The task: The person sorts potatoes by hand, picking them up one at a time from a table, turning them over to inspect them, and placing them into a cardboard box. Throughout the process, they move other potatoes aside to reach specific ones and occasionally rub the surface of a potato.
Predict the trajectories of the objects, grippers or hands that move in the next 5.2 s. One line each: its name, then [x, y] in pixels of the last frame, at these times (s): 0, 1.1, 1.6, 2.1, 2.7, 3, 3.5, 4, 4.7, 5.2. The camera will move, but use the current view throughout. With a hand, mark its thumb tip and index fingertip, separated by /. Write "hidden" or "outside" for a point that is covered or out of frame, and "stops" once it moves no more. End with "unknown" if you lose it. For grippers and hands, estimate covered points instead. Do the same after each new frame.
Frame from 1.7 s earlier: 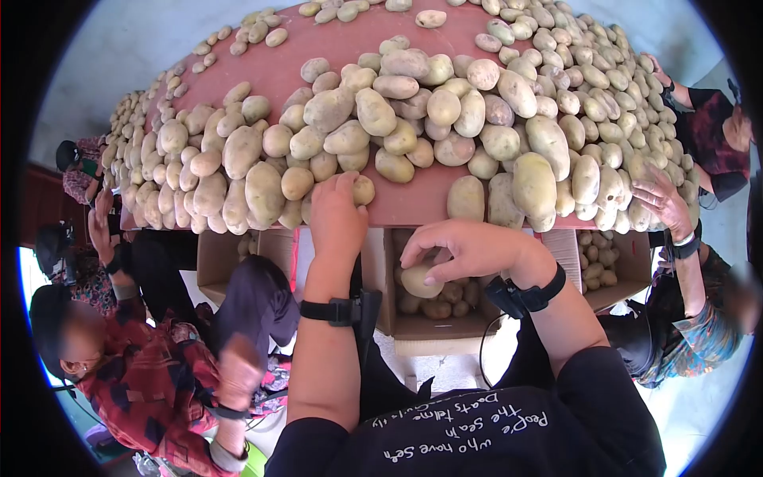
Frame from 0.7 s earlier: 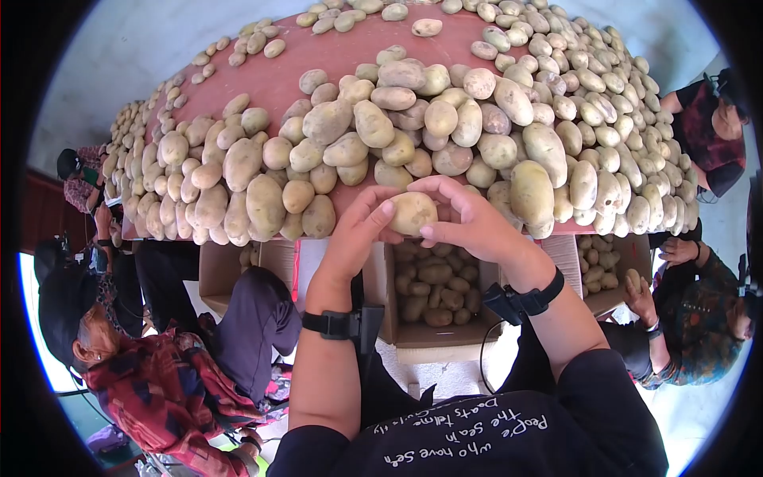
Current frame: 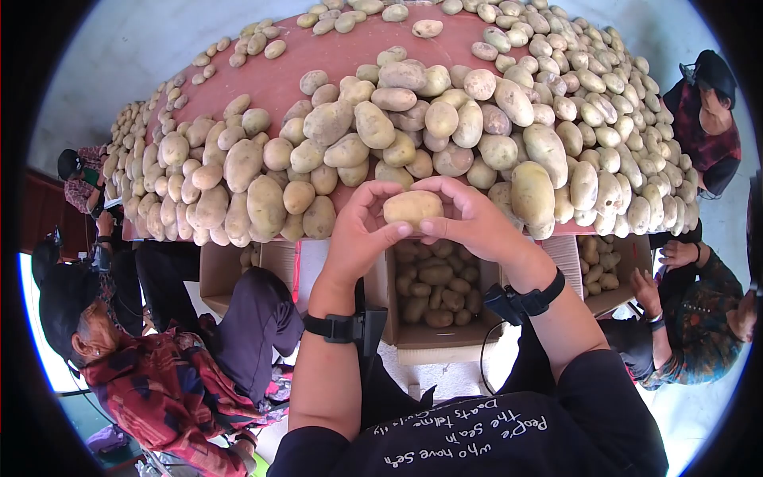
small oval yellow potato: [412, 209] [423, 252] [411, 298] hidden hidden hidden hidden hidden hidden hidden
large oblong potato: [266, 206] [262, 202] [265, 201] [265, 201] [252, 202] [252, 193] [329, 187] [394, 201] [400, 211] [405, 203]
left hand: [409, 226]/[398, 186] [278, 213]/[236, 196] [284, 217]/[242, 195] [285, 211]/[245, 194] [242, 208]/[236, 210] [226, 214]/[242, 200] [275, 194]/[309, 171] [373, 206]/[368, 174] [360, 192]/[392, 190] [389, 212]/[383, 172]
right hand: [421, 224]/[411, 192] [427, 271]/[400, 245] [431, 291]/[421, 284] [428, 289]/[430, 285] [427, 280]/[428, 277] [423, 280]/[424, 276] [418, 254]/[416, 250] [435, 192]/[411, 193] [423, 232]/[412, 184] [426, 216]/[416, 174]

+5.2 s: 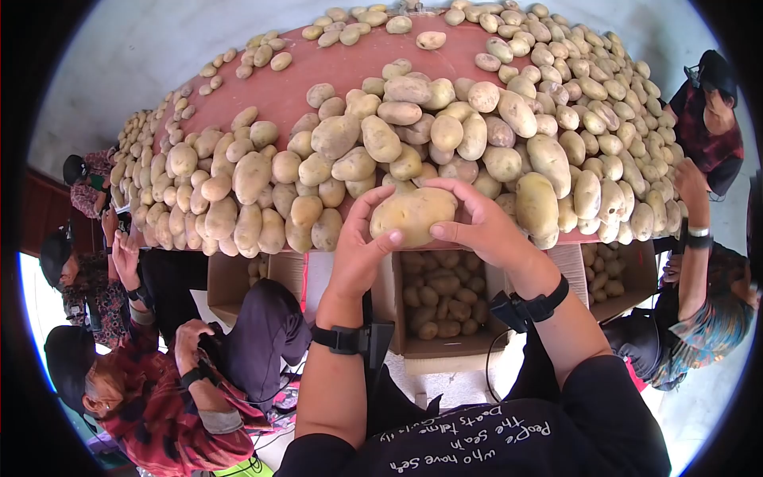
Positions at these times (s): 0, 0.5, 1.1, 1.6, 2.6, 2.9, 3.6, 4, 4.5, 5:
large oblong potato: [412, 216] [393, 230] [448, 299] hidden hidden hidden hidden hidden hidden hidden
oblong greenish-tan potato: [468, 222] [468, 222] hidden hidden [424, 219] [429, 219] [427, 217] [423, 238] [438, 296] hidden
left hand: [397, 225]/[390, 186] [378, 236]/[395, 200] [438, 311]/[454, 277] [434, 265]/[437, 248] [401, 219]/[413, 206] [402, 221]/[414, 203] [399, 212]/[414, 202] [408, 234]/[424, 221] [427, 266]/[438, 248] [388, 176]/[373, 134]
right hand: [433, 229]/[422, 187] [466, 209]/[452, 184] [471, 240]/[457, 225] [455, 247]/[445, 229] [444, 211]/[427, 202] [441, 231]/[429, 198] [438, 240]/[432, 190] [450, 228]/[440, 196] [454, 214]/[445, 192] [419, 197]/[415, 157]

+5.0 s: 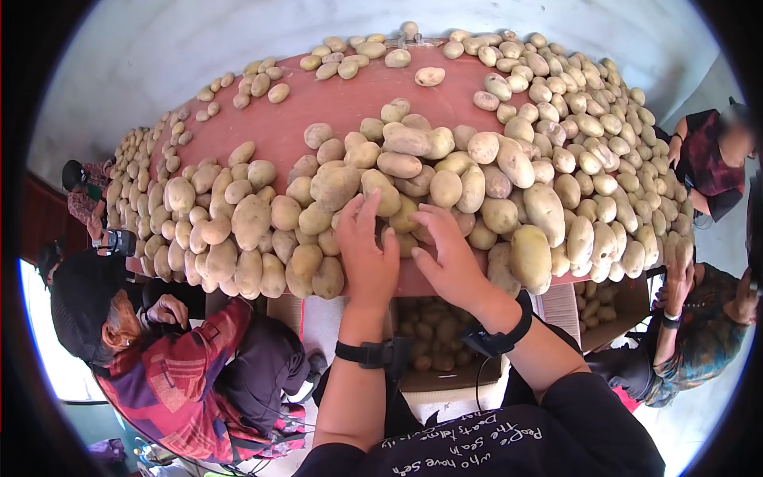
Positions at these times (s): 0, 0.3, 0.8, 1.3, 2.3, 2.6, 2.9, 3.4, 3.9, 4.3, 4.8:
oval tan potato: [380, 192] [380, 193] [375, 191] [335, 207] [359, 214] [363, 216] [375, 222] [420, 245] [410, 270] stops
small yellow-green potato: [403, 213] [403, 213] [406, 213] [399, 224] [397, 239] stops
oval yellowish potato: [404, 244] [404, 244] [404, 244] [404, 244] [404, 244] [404, 244] [404, 244] [391, 252] [379, 260] [413, 274] [413, 274]
left hand: [388, 233]/[374, 193] [394, 208]/[367, 174] [393, 198]/[350, 176] [345, 212]/[322, 198] [371, 242]/[344, 224] [373, 227]/[341, 212] [386, 230]/[362, 212] [414, 249]/[406, 244] [388, 263]/[378, 250] [339, 225]/[318, 209] [348, 211]/[323, 185]
right hand: [418, 254]/[414, 216] [410, 254]/[404, 216] [410, 251]/[399, 215] [416, 251]/[407, 233] [429, 280]/[430, 258] [413, 277]/[410, 257] [410, 271]/[407, 251] [411, 272]/[418, 220] [421, 287]/[417, 261] [412, 280]/[407, 255] [411, 266]/[406, 248]

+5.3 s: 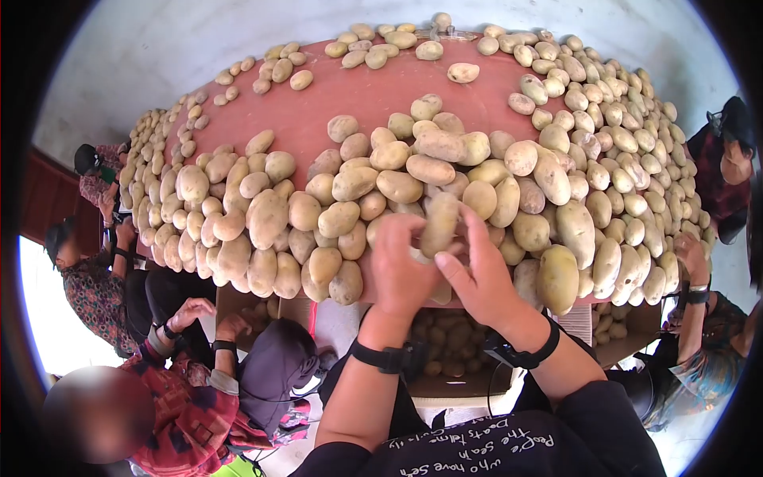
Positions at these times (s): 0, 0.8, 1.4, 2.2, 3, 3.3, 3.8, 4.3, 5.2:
oval tan potato: [445, 282] [467, 282] [467, 282] [467, 282] [467, 282] [467, 282] [467, 282] [467, 282] hidden
long brownish potato: [439, 223] [468, 232] [467, 242] [496, 257] [450, 273] [447, 271] [456, 278] [440, 325] hidden
small grayish potato: hidden hidden hidden hidden hidden hidden hidden [481, 265] [449, 274]
left hand: [446, 244]/[424, 225] [422, 251]/[409, 230] [422, 247]/[408, 232] [431, 304]/[442, 274] [448, 293]/[433, 248] [448, 293]/[435, 248] [441, 272]/[448, 260] [427, 338]/[454, 291] [434, 270]/[438, 255]
right hand: [438, 257]/[454, 207] [458, 253]/[469, 210] [464, 266]/[471, 223] [487, 274]/[490, 256] [449, 297]/[457, 253] [456, 296]/[463, 249] [472, 295]/[470, 261] [494, 281]/[489, 256] [462, 298]/[460, 272]

